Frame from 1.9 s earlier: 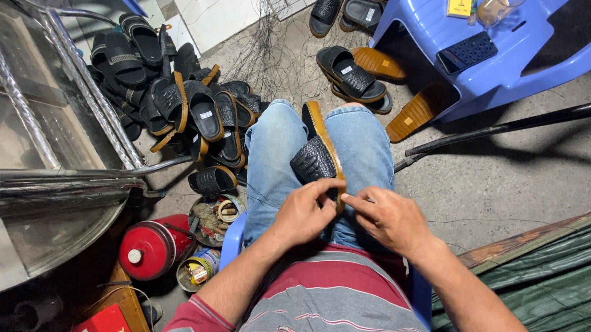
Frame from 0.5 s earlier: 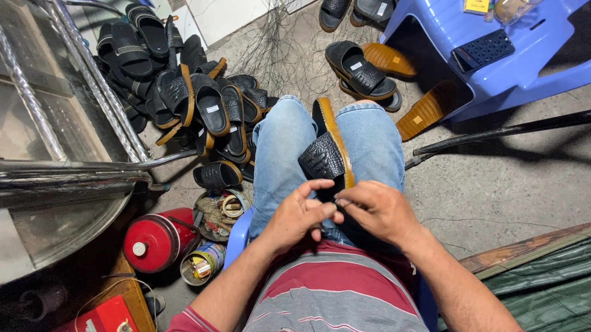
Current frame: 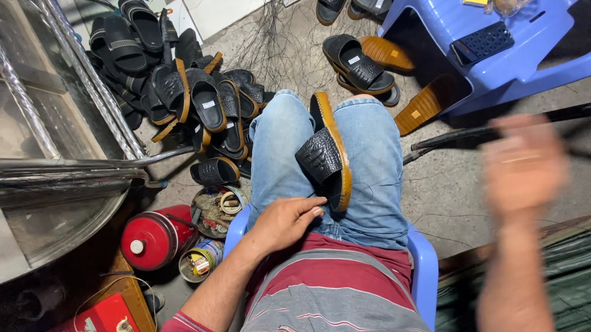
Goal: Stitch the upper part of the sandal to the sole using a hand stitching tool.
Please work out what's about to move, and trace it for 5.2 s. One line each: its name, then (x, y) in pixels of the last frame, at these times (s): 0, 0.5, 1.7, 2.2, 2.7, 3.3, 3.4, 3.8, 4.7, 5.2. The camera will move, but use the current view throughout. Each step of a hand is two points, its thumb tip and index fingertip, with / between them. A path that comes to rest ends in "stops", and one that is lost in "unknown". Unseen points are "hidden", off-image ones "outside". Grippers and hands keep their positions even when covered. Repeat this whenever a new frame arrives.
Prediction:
hand stitching awl: (365, 196) (375, 195) (371, 192) (369, 193) (368, 196) (398, 202) (383, 199) (387, 196) (385, 191) (376, 191)
black stitching thread: (329, 199) (352, 193) (274, 186) (275, 186) (276, 188) (361, 187) (358, 190) (359, 190) (334, 193) (379, 163)
left hand: (319, 212)/(327, 202) (331, 208)/(336, 190) (341, 201)/(342, 195) (346, 199)/(347, 195) (337, 197)/(343, 191) (337, 191)/(349, 176) (335, 195)/(348, 179) (330, 203)/(336, 180) (323, 203)/(331, 196) (334, 205)/(336, 191)
right hand: (483, 167)/(485, 145) (357, 195)/(351, 192) (367, 201)/(354, 194) (363, 199)/(355, 192) (359, 205)/(351, 196) (386, 206)/(375, 189) (368, 200)/(363, 192) (375, 194)/(368, 209) (382, 185)/(377, 167) (356, 192)/(352, 189)

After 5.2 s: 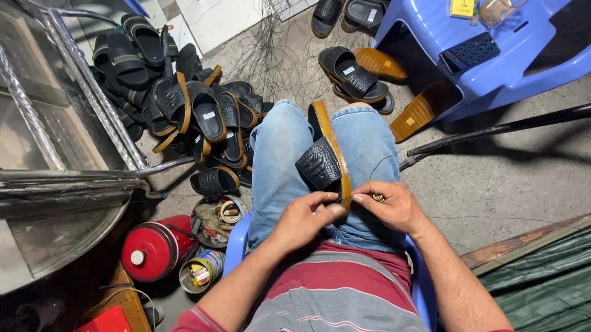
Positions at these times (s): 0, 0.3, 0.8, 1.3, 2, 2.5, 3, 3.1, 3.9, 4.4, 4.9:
hand stitching awl: (375, 196) (380, 205) (380, 197) (373, 192) (366, 201) (365, 202) (366, 203) (364, 202) (372, 211) (369, 194) (384, 204)
black stitching thread: (377, 169) (381, 172) (272, 192) (273, 190) (274, 194) (275, 201) (334, 197) (333, 198) (352, 198) (337, 198) (333, 203)
left hand: (334, 211)/(336, 197) (339, 212)/(341, 195) (159, 170)/(147, 163) (343, 206)/(343, 200) (342, 208)/(343, 202) (342, 213)/(347, 207) (329, 208)/(330, 190) (330, 207)/(327, 193) (333, 215)/(338, 190) (323, 200)/(325, 196) (322, 213)/(329, 206)
right hand: (355, 197)/(351, 195) (359, 207)/(358, 207) (374, 207)/(359, 194) (369, 204)/(355, 197) (358, 212)/(349, 201) (357, 211)/(349, 204) (356, 210)/(349, 203) (356, 210)/(350, 203) (358, 209)/(356, 211) (356, 193)/(351, 192) (382, 193)/(375, 180)

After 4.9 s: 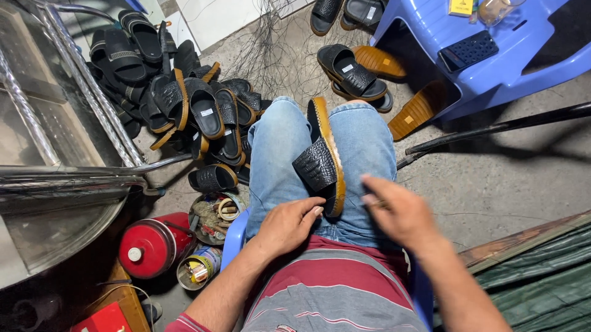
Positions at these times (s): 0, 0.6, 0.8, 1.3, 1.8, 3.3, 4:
hand stitching awl: (380, 200) (372, 199) (373, 199) (374, 192) (369, 192) (362, 197) (392, 202)
black stitching thread: (330, 199) (333, 197) (338, 194) (326, 186) (323, 193) (273, 197) (355, 194)
left hand: (319, 210)/(325, 202) (325, 215)/(326, 194) (334, 201)/(336, 192) (299, 197)/(308, 200) (299, 200)/(308, 186) (332, 210)/(337, 205) (328, 196)/(339, 183)
right hand: (379, 189)/(372, 176) (355, 197)/(347, 193) (356, 197)/(349, 195) (366, 198)/(354, 190) (366, 205)/(349, 196) (356, 206)/(347, 197) (378, 208)/(369, 187)

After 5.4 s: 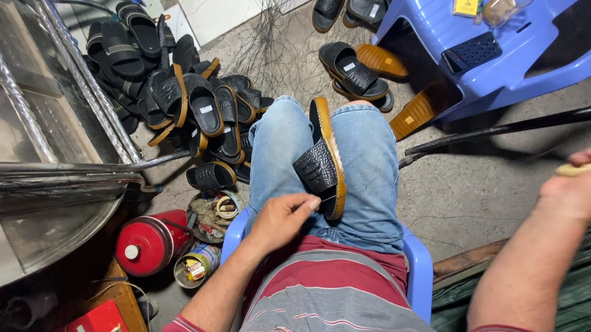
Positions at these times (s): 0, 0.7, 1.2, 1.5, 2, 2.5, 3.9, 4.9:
hand stitching awl: hidden (372, 197) (368, 206) (389, 197) (368, 194) (364, 199) (389, 207) (343, 206)
black stitching thread: (329, 198) (332, 199) (343, 204) (264, 192) (268, 197) (269, 199) (352, 196) (320, 205)
left hand: (315, 203)/(319, 205) (328, 218)/(329, 198) (338, 220)/(344, 204) (156, 168)/(156, 171) (335, 207)/(331, 195) (340, 205)/(342, 202) (332, 196)/(340, 184) (319, 206)/(316, 194)

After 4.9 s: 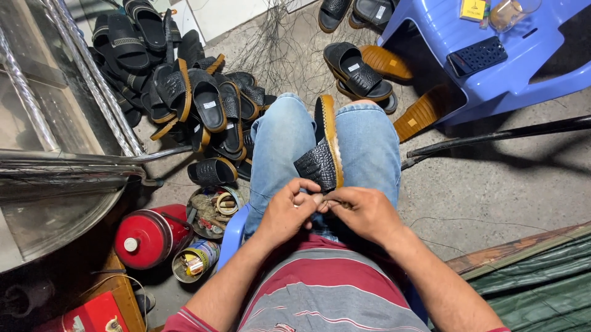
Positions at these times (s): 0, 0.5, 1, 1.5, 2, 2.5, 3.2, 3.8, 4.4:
hand stitching awl: (344, 203) (353, 198) (363, 194) (370, 197) (402, 181) (369, 192) (364, 193) (360, 196) (358, 194)
black stitching thread: (321, 201) (329, 196) (327, 196) (337, 194) (262, 182) (329, 195) (269, 198) (265, 195) (327, 195)
left hand: (320, 202)/(317, 190) (318, 208)/(323, 204) (315, 244)/(328, 253) (324, 202)/(328, 195) (177, 167)/(175, 168) (331, 204)/(328, 191) (340, 201)/(342, 197) (321, 214)/(322, 211) (324, 202)/(313, 198)
right hand: (331, 204)/(326, 197) (483, 150)/(481, 129) (349, 194)/(346, 190) (355, 198)/(354, 196) (385, 190)/(372, 177) (364, 201)/(350, 195) (361, 205)/(348, 197) (354, 206)/(346, 196) (354, 203)/(346, 195)

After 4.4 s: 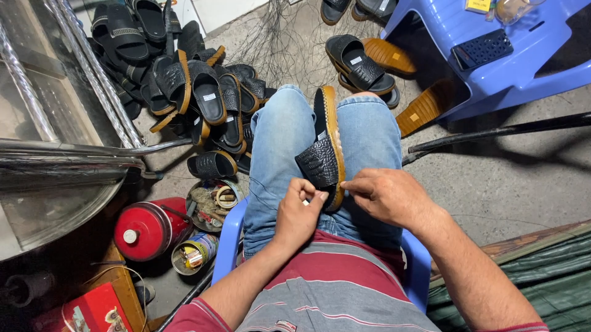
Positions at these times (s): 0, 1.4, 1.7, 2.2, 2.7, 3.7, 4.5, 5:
hand stitching awl: (358, 188) (412, 177) (386, 186) (384, 187) (359, 180) (370, 184) (364, 199) (374, 185)
black stitching thread: (327, 189) (360, 185) (355, 185) (350, 187) (329, 189) (350, 184) (346, 191) (268, 180)
left hand: (324, 196)/(312, 192) (334, 198)/(332, 186) (337, 198)/(337, 185) (327, 204)/(319, 190) (319, 186)/(317, 181) (319, 237)/(331, 243) (339, 208)/(341, 192) (133, 186)/(114, 176)
right hand: (354, 197)/(346, 189) (386, 178)/(384, 175) (367, 187)/(367, 183) (359, 194)/(367, 187) (344, 182)/(341, 167) (356, 185)/(355, 179) (351, 201)/(350, 199) (369, 195)/(351, 181)

